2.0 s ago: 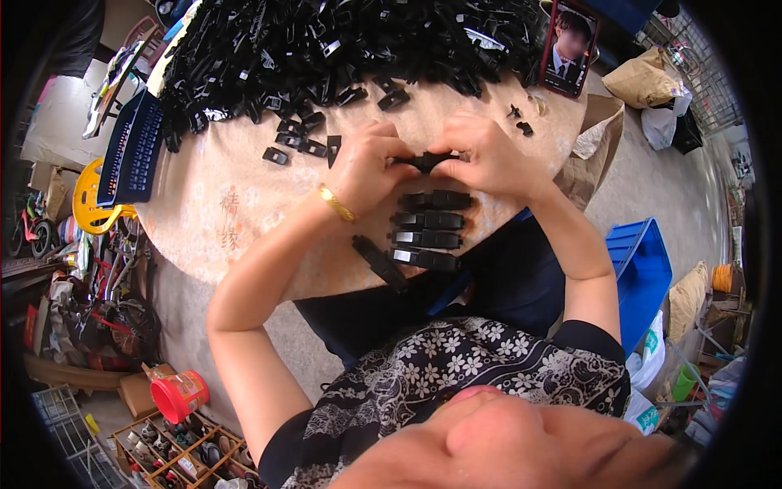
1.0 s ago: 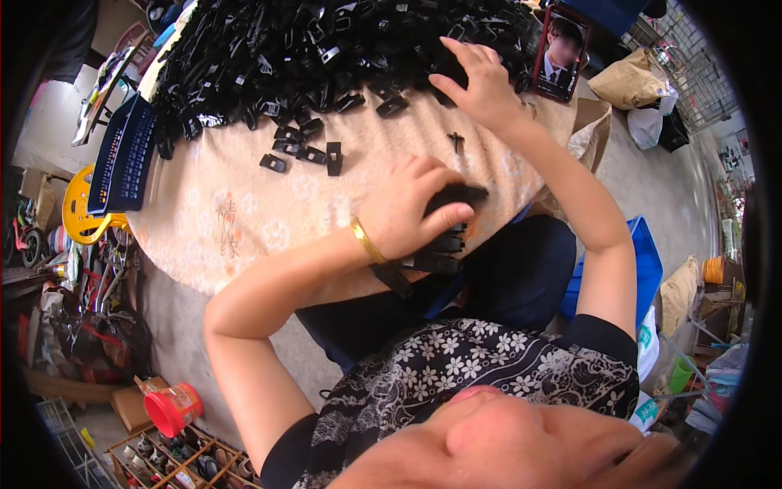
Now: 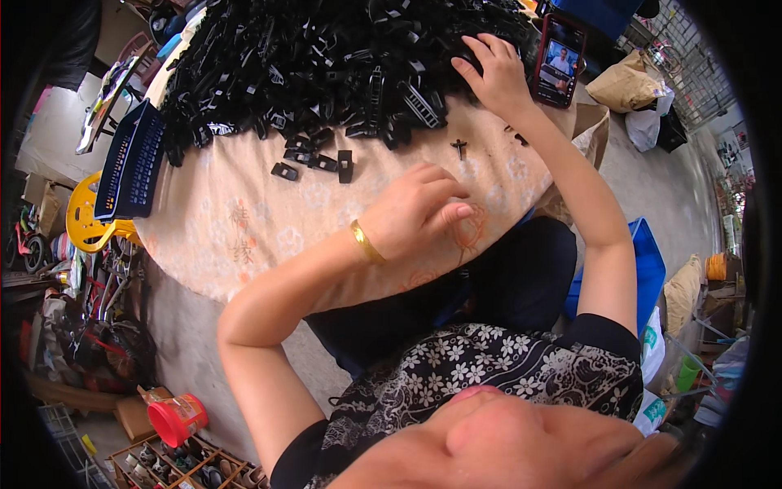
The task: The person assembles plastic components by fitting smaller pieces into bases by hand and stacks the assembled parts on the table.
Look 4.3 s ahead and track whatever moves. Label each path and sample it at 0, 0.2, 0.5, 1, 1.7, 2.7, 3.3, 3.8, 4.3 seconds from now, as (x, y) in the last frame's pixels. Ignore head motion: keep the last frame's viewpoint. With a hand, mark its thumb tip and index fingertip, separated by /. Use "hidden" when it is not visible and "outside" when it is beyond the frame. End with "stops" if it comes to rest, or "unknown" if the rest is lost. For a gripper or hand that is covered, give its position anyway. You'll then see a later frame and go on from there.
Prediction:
pile of black plastic parts: (342, 64) (343, 66) (344, 67) (331, 70) (334, 66) (329, 64) (325, 59) stops
left hand: (465, 211)/(462, 195) (419, 145)/(413, 129) (418, 151)/(390, 100) (360, 133)/(340, 86) (414, 157)/(394, 101) (415, 157)/(420, 118) (398, 147)/(392, 107) (383, 145)/(372, 113) (393, 150)/(379, 109)
right hand: (452, 62)/(464, 37) (412, 76)/(432, 48) (380, 80)/(406, 50) (353, 66)/(358, 54) (383, 73)/(402, 62) (392, 57)/(402, 50) (352, 57)/(342, 61) (502, 82)/(487, 64) (430, 102)/(424, 99)

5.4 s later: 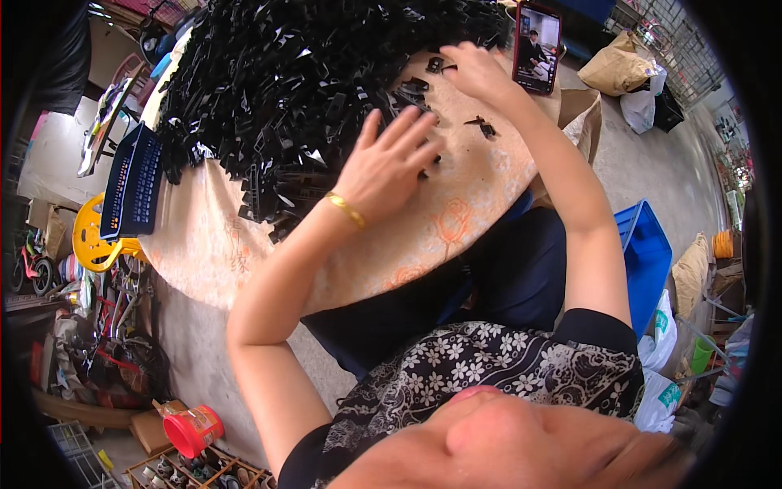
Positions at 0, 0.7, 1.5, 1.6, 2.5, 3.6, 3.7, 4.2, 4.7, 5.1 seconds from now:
pile of black plastic parts: (299, 88) (287, 108) stops
long black plastic base: hidden (367, 122) (440, 191) (445, 193) (431, 198) (448, 228) stops
long black plastic base: hidden hidden hidden hidden hidden (415, 180) (418, 180) (414, 181) (419, 179) (436, 207)
small black plastic insert: hidden (404, 190) (457, 193) (462, 200) (447, 205) hidden hidden hidden hidden hidden
small black plastic insert: hidden hidden hidden hidden hidden (409, 86) (412, 85) (433, 173) (440, 175) hidden
left hand: (410, 168)/(429, 143) (349, 128)/(342, 102) (417, 216)/(421, 190) (435, 230)/(438, 198) (421, 223)/(416, 207) (412, 202)/(411, 175) (413, 205)/(414, 178) (411, 203)/(407, 184) (408, 202)/(401, 188) (423, 225)/(418, 208)
right hand: (443, 64)/(439, 54) (421, 192)/(402, 171) (470, 203)/(457, 184) (473, 203)/(459, 184) (454, 214)/(448, 198) (432, 115)/(417, 104) (423, 87)/(410, 75) (440, 165)/(432, 160) (450, 184)/(439, 166) (433, 175)/(417, 164)

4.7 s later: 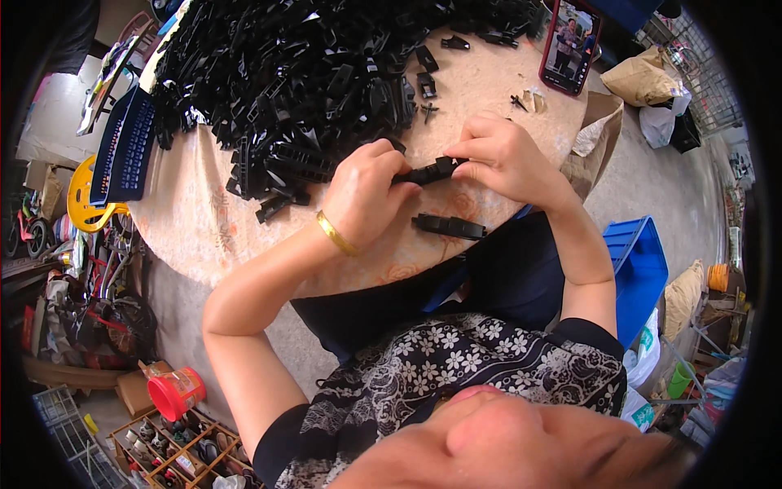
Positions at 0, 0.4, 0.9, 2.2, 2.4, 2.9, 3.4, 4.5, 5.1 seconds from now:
long black plastic base: (425, 174) (441, 208) (439, 219) (439, 219) (439, 219) (439, 219) (439, 219) (439, 219) hidden
long black plastic base: hidden hidden (393, 120) (427, 179) (430, 183) (437, 243) stops
long black plastic base: hidden hidden hidden hidden hidden hidden (408, 167) (420, 194) (426, 218)
small black plastic insert: (426, 86) (426, 86) (438, 97) (447, 175) (447, 179) hidden hidden hidden hidden
small black plastic insert: hidden hidden hidden hidden hidden hidden hidden (441, 138) (430, 150)
left hand: (410, 187)/(404, 171) (423, 214)/(420, 195) (421, 171)/(411, 124) (417, 188)/(412, 173) (418, 196)/(413, 181) (328, 162)/(333, 153) (402, 178)/(400, 155) (412, 208)/(403, 189) (322, 172)/(321, 164)
right hand: (457, 174)/(449, 153) (441, 162)/(425, 147) (442, 112)/(445, 97) (464, 179)/(455, 162) (453, 187)/(447, 172) (406, 141)/(402, 125) (461, 127)/(452, 118) (447, 198)/(439, 181) (438, 159)/(426, 138)

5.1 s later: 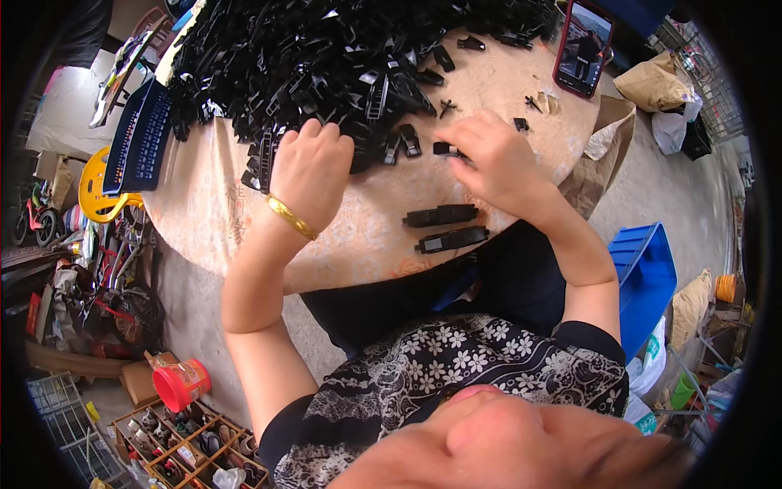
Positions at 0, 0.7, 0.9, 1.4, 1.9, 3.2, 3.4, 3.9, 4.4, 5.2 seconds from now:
long black plastic base: hidden (432, 185) (434, 187) (445, 233) stops
long black plastic base: hidden (353, 152) (353, 152) (379, 151) (437, 183) (442, 206) stops
long black plastic base: hidden hidden hidden hidden hidden (382, 87) (371, 85) (431, 168) (432, 163) (449, 189)
small black plastic insert: (446, 149) (460, 179) (461, 182) hidden hidden hidden hidden hidden hidden hidden
small black plastic insert: hidden (466, 135) (466, 135) (470, 141) (451, 169) hidden hidden hidden hidden hidden
small black plastic insert: hidden hidden hidden hidden hidden (417, 143) (453, 132) (450, 146) (456, 156) hidden
left hand: (339, 167)/(338, 160) (413, 196)/(409, 179) (414, 198)/(410, 182) (386, 180)/(376, 158) (417, 195)/(420, 181) (386, 128)/(390, 103) (358, 103)/(357, 92) (417, 178)/(419, 158) (415, 173)/(414, 156) (417, 157)/(414, 118)
right hand: (454, 158)/(442, 137) (474, 194)/(467, 174) (470, 194)/(465, 178) (463, 173)/(466, 151) (463, 170)/(441, 151) (433, 154)/(423, 134) (455, 147)/(445, 128) (458, 156)/(446, 125) (467, 166)/(459, 150) (468, 97)/(458, 76)

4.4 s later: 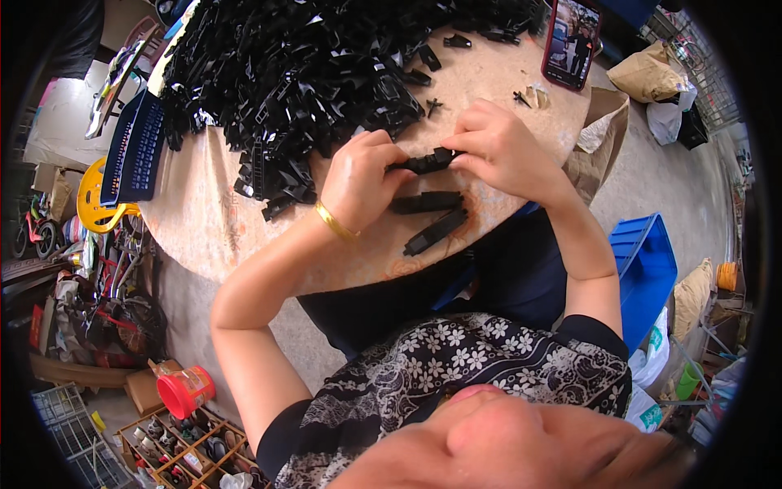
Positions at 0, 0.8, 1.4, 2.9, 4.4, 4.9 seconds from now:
long black plastic base: (420, 164) (446, 226) stops
long black plastic base: hidden hidden hidden (413, 167) (450, 206) (450, 206)
left hand: (405, 174)/(403, 157) (406, 158)/(401, 120) (419, 179)/(422, 160) (399, 180)/(393, 163) (407, 181)/(408, 159) (406, 180)/(405, 164)
right hand: (456, 165)/(448, 149) (456, 96)/(445, 75) (427, 82)/(418, 62) (450, 169)/(448, 150) (431, 151)/(411, 120) (445, 122)/(434, 109)

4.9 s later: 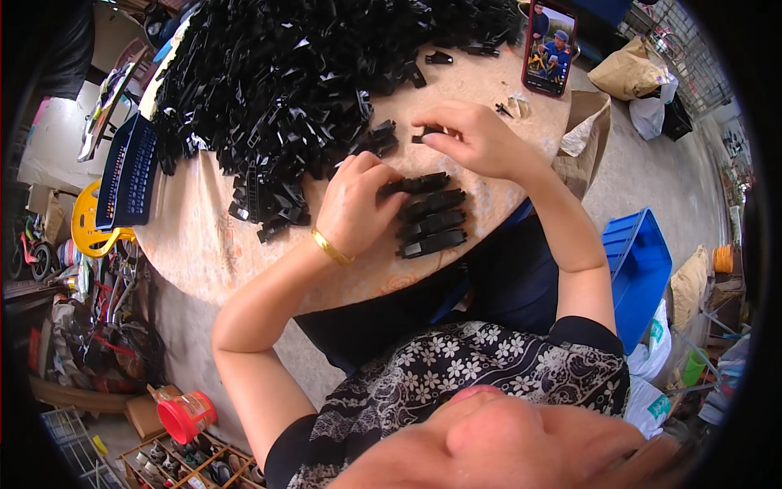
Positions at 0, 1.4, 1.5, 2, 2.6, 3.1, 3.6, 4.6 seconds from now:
long black plastic base: (415, 185) (434, 199) (435, 200) (439, 205) stops
long black plastic base: hidden hidden hidden (418, 70) (418, 70) (415, 117) (411, 171) (434, 190)
small black plastic insert: hidden hidden hidden (450, 108) (446, 153) (442, 156) (431, 165) hidden
left hand: (396, 197)/(395, 181) (415, 210)/(416, 191) (418, 213)/(417, 195) (407, 186)/(404, 173) (400, 116)/(398, 105) (417, 69)/(406, 59) (398, 184)/(398, 165) (421, 204)/(417, 186)
right hand: (431, 137)/(420, 125) (411, 85)/(420, 65) (408, 70)/(419, 51) (435, 115)/(432, 100) (433, 166)/(428, 152) (443, 165)/(432, 151) (436, 174)/(429, 158) (369, 143)/(357, 110)

